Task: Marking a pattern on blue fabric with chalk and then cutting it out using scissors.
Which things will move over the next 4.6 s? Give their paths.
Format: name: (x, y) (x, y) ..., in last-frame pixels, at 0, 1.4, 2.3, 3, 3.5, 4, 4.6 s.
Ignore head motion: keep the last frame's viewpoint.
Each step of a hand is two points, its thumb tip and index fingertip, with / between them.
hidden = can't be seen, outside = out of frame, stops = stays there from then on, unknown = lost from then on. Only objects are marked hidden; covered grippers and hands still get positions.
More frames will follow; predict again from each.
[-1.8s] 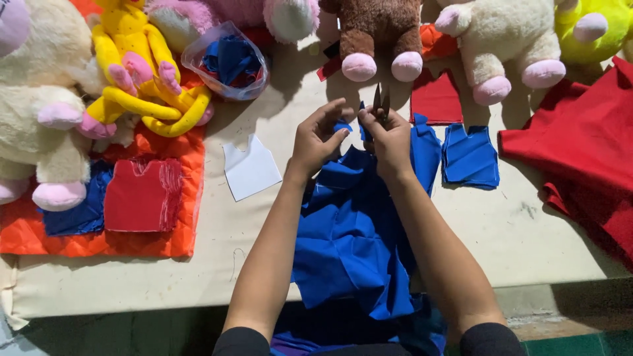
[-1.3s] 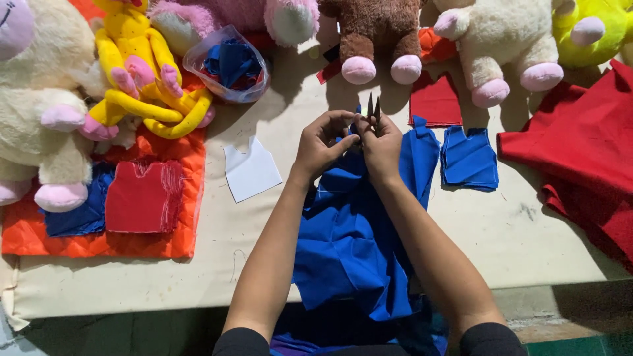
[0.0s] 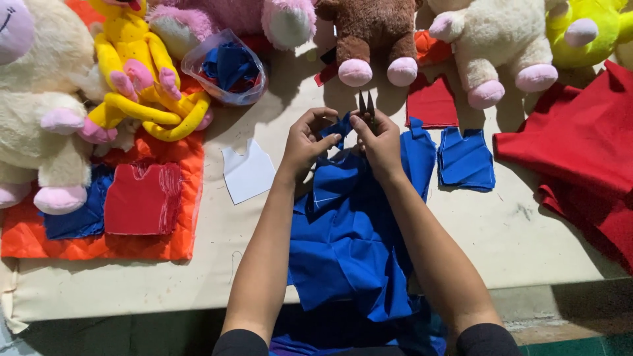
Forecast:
small black scissors: (367, 112) (374, 110) (373, 113) (375, 111) (374, 111) (377, 111) (343, 129)
small blue fabric scrap: (338, 128) (346, 128) (346, 126) (350, 129) (351, 129) (348, 129) (321, 117)
left hand: (341, 138)/(335, 112) (334, 121)/(340, 116) (342, 133)/(343, 116) (350, 136)/(346, 131) (356, 135)/(352, 125) (348, 136)/(346, 117) (317, 114)/(313, 102)
right hand: (350, 118)/(350, 114) (356, 113)/(361, 121) (355, 116)/(359, 117) (353, 115)/(356, 116) (353, 114)/(357, 116) (355, 114)/(359, 112) (345, 121)/(337, 141)

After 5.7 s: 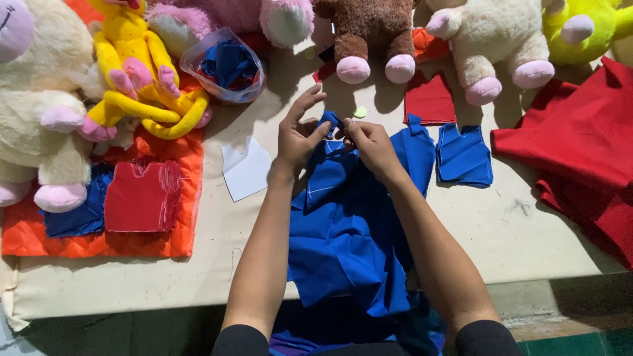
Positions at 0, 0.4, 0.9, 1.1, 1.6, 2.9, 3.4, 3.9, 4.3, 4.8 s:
small blue fabric scrap: (328, 121) (335, 126) (338, 131) (342, 131) (342, 134) hidden hidden hidden hidden hidden
left hand: (330, 123)/(323, 94) (337, 132)/(338, 108) (341, 134)/(339, 128) (346, 133)/(347, 134) (340, 134)/(346, 134) (340, 134)/(345, 133) (339, 135)/(345, 133) (345, 137)/(345, 137) (347, 138)/(349, 140) (345, 138)/(348, 142)
right hand: (342, 116)/(336, 141) (346, 121)/(345, 145) (350, 127)/(351, 149) (353, 125)/(357, 146) (350, 126)/(357, 148) (350, 131)/(357, 152) (348, 131)/(355, 153) (352, 127)/(365, 153) (349, 128)/(363, 154) (346, 132)/(354, 156)

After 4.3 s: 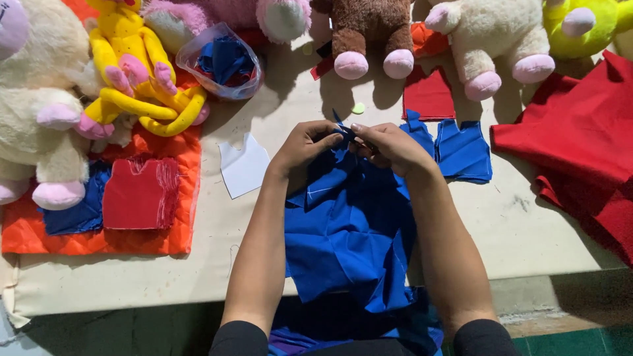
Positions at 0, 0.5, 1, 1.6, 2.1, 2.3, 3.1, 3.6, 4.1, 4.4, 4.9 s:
large blue fabric with chalk marks: (347, 228) (347, 227) (348, 227) (344, 217) (353, 220) (351, 221) (351, 223) (344, 219) stops
small black scissors: (349, 131) (347, 132) (346, 129) (358, 115) (374, 109) (369, 109) (371, 111) (371, 114) (362, 119) (360, 121) (360, 108)
left hand: (344, 134)/(346, 136) (342, 135)/(345, 138) (347, 138)/(350, 140) (232, 45)/(226, 49) (347, 120)/(339, 97) (337, 116)/(335, 115) (333, 123)/(329, 125) (273, 58)/(267, 52) (307, 124)/(275, 101) (307, 126)/(286, 122) (333, 140)/(311, 94)
right hand: (346, 124)/(361, 151) (343, 128)/(352, 152) (346, 120)/(352, 146) (361, 106)/(354, 131) (359, 116)/(362, 120) (356, 118)/(358, 122) (358, 117)/(359, 123) (357, 120)/(360, 123) (354, 127)/(356, 123) (354, 129)/(353, 124) (347, 112)/(348, 108)

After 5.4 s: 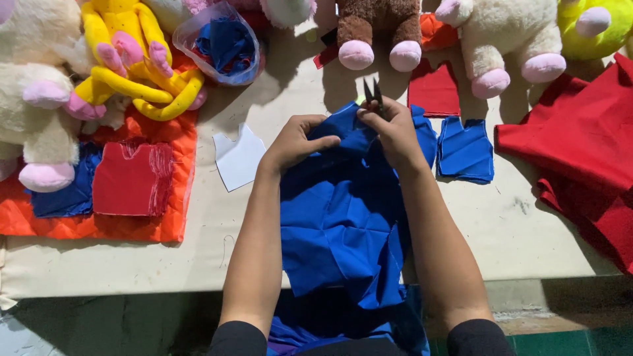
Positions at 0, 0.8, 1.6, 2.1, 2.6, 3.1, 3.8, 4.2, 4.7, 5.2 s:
small black scissors: (374, 99) (393, 92) (363, 103) (372, 108) (373, 124) (365, 129) (379, 120) (371, 92) (368, 111) (361, 122)
left hand: (341, 143)/(343, 129) (323, 155)/(336, 138) (301, 123)/(312, 92) (318, 125)/(310, 92) (314, 125)/(308, 87) (326, 128)/(309, 76) (323, 121)/(328, 98) (336, 118)/(325, 80) (334, 119)/(325, 83) (338, 132)/(324, 80)
right hand: (355, 112)/(361, 111) (376, 101)/(380, 99) (361, 104)/(354, 112) (379, 90)/(378, 123) (374, 123)/(372, 134) (363, 121)/(355, 132) (378, 106)/(376, 123) (381, 89)/(360, 98) (373, 107)/(363, 111) (360, 116)/(355, 125)

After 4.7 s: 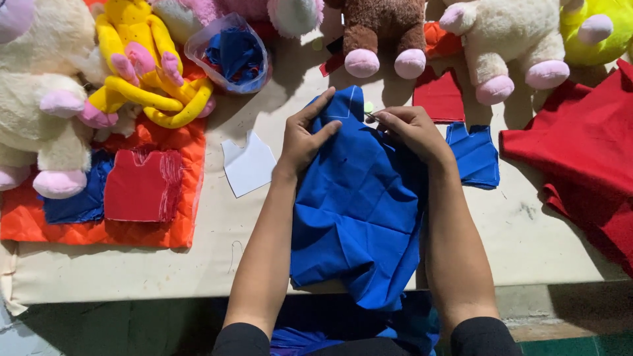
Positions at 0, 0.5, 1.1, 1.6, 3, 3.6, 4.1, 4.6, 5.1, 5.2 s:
small black scissors: (375, 117) (368, 128) (366, 128) (368, 129) (375, 133) (371, 140) (376, 112) (378, 111) (389, 109) (391, 106)
left hand: (341, 125)/(333, 90) (346, 137)/(332, 88) (346, 139)/(332, 86) (347, 142)/(334, 88) (333, 127)/(319, 84) (315, 121)/(319, 94) (320, 133)/(334, 121) (336, 143)/(335, 97) (342, 148)/(343, 124) (340, 142)/(339, 129)
right hand: (380, 113)/(369, 117) (367, 122)/(362, 131) (367, 121)/(359, 130) (369, 125)/(364, 132) (364, 146)/(364, 141) (359, 146)/(357, 145) (350, 132)/(353, 119) (363, 123)/(362, 104) (354, 121)/(366, 117) (364, 117)/(370, 111)

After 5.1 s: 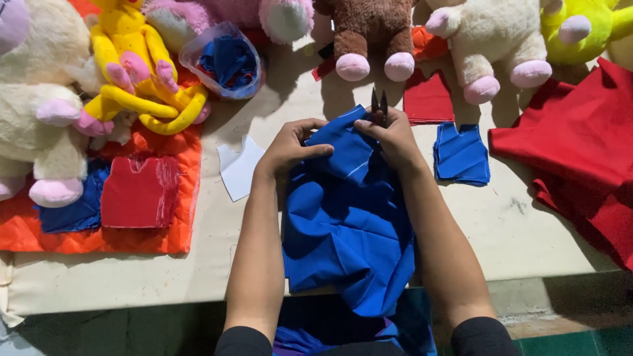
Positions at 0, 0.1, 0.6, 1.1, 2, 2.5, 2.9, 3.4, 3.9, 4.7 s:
large blue fabric with chalk marks: (348, 220) (347, 220) (343, 220) (345, 220) (347, 220) (346, 220) (346, 220) (346, 219) (346, 218) (295, 200)
small black scissors: (380, 111) (382, 107) (354, 121) (350, 131) (344, 127) (344, 127) (344, 126) (348, 123) (366, 106) (395, 113)
left hand: (336, 150)/(336, 126) (334, 144)/(332, 131) (336, 143)/(335, 124) (332, 135)/(327, 120) (334, 137)/(331, 115) (333, 136)/(328, 106) (334, 135)/(328, 106) (333, 136)/(328, 104) (339, 152)/(337, 120) (316, 126)/(299, 93)
right hand: (347, 123)/(358, 118) (356, 119)/(362, 113) (334, 128)/(336, 125) (342, 121)/(347, 150) (339, 125)/(345, 148) (340, 122)/(349, 148) (340, 121)/(350, 150) (342, 119)/(349, 149) (356, 122)/(354, 119) (382, 123)/(383, 120)

